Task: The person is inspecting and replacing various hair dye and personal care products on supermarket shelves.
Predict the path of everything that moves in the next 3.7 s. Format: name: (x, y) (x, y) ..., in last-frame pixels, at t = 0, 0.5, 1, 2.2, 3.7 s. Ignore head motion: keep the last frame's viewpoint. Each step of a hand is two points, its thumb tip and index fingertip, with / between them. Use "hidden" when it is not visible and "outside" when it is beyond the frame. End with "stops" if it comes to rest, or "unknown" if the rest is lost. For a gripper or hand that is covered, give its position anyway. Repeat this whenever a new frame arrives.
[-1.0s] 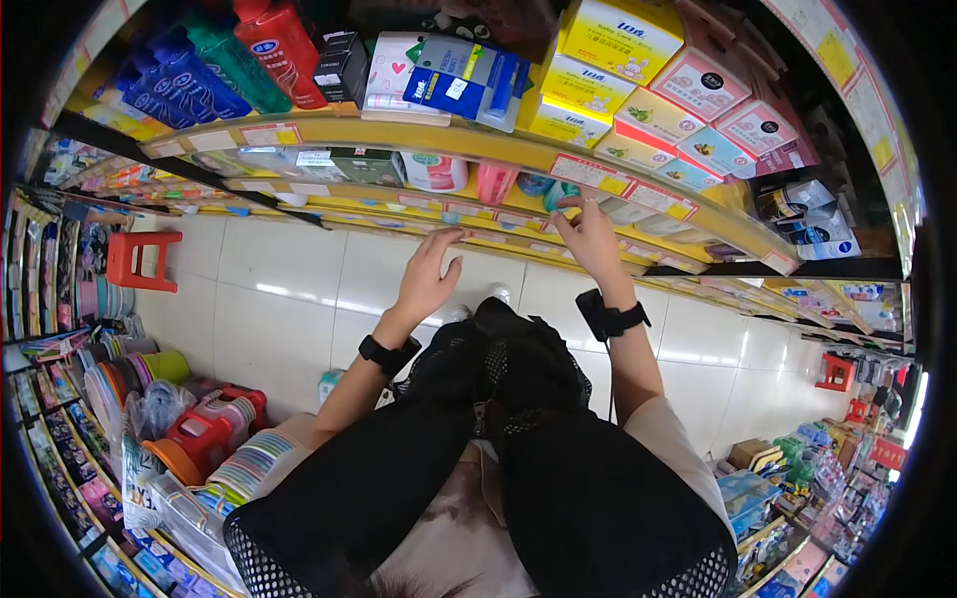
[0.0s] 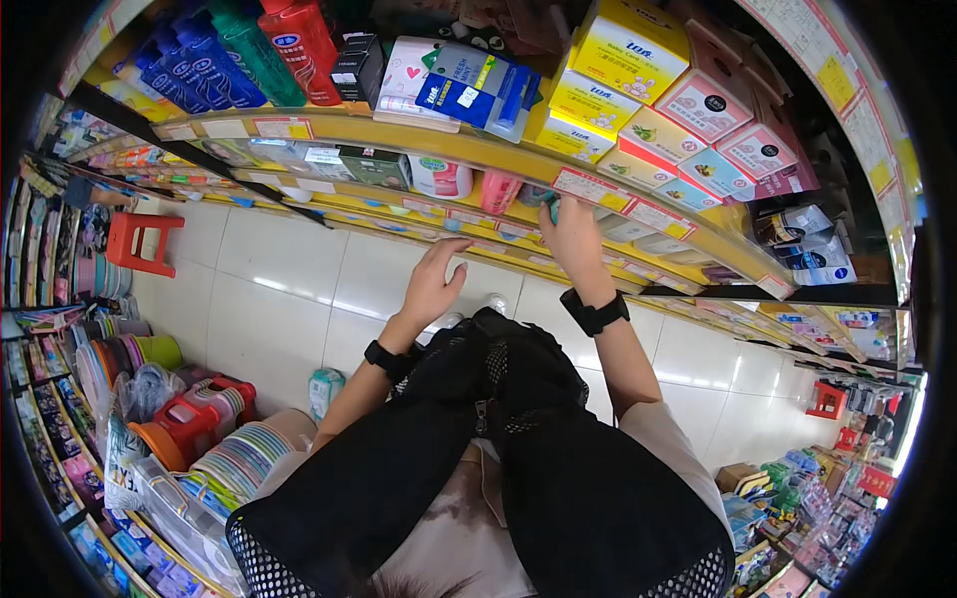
blue bottle with blue cap: (532, 194) (551, 206) (563, 222) (503, 252) (579, 382)
left hand: (462, 264)/(466, 239) (480, 264)/(486, 238) (557, 233)/(566, 185) (524, 229)/(509, 196) (567, 355)/(566, 325)
right hand: (546, 202)/(557, 185) (555, 232)/(569, 195) (557, 256)/(569, 219) (528, 301)/(521, 241) (611, 373)/(568, 377)

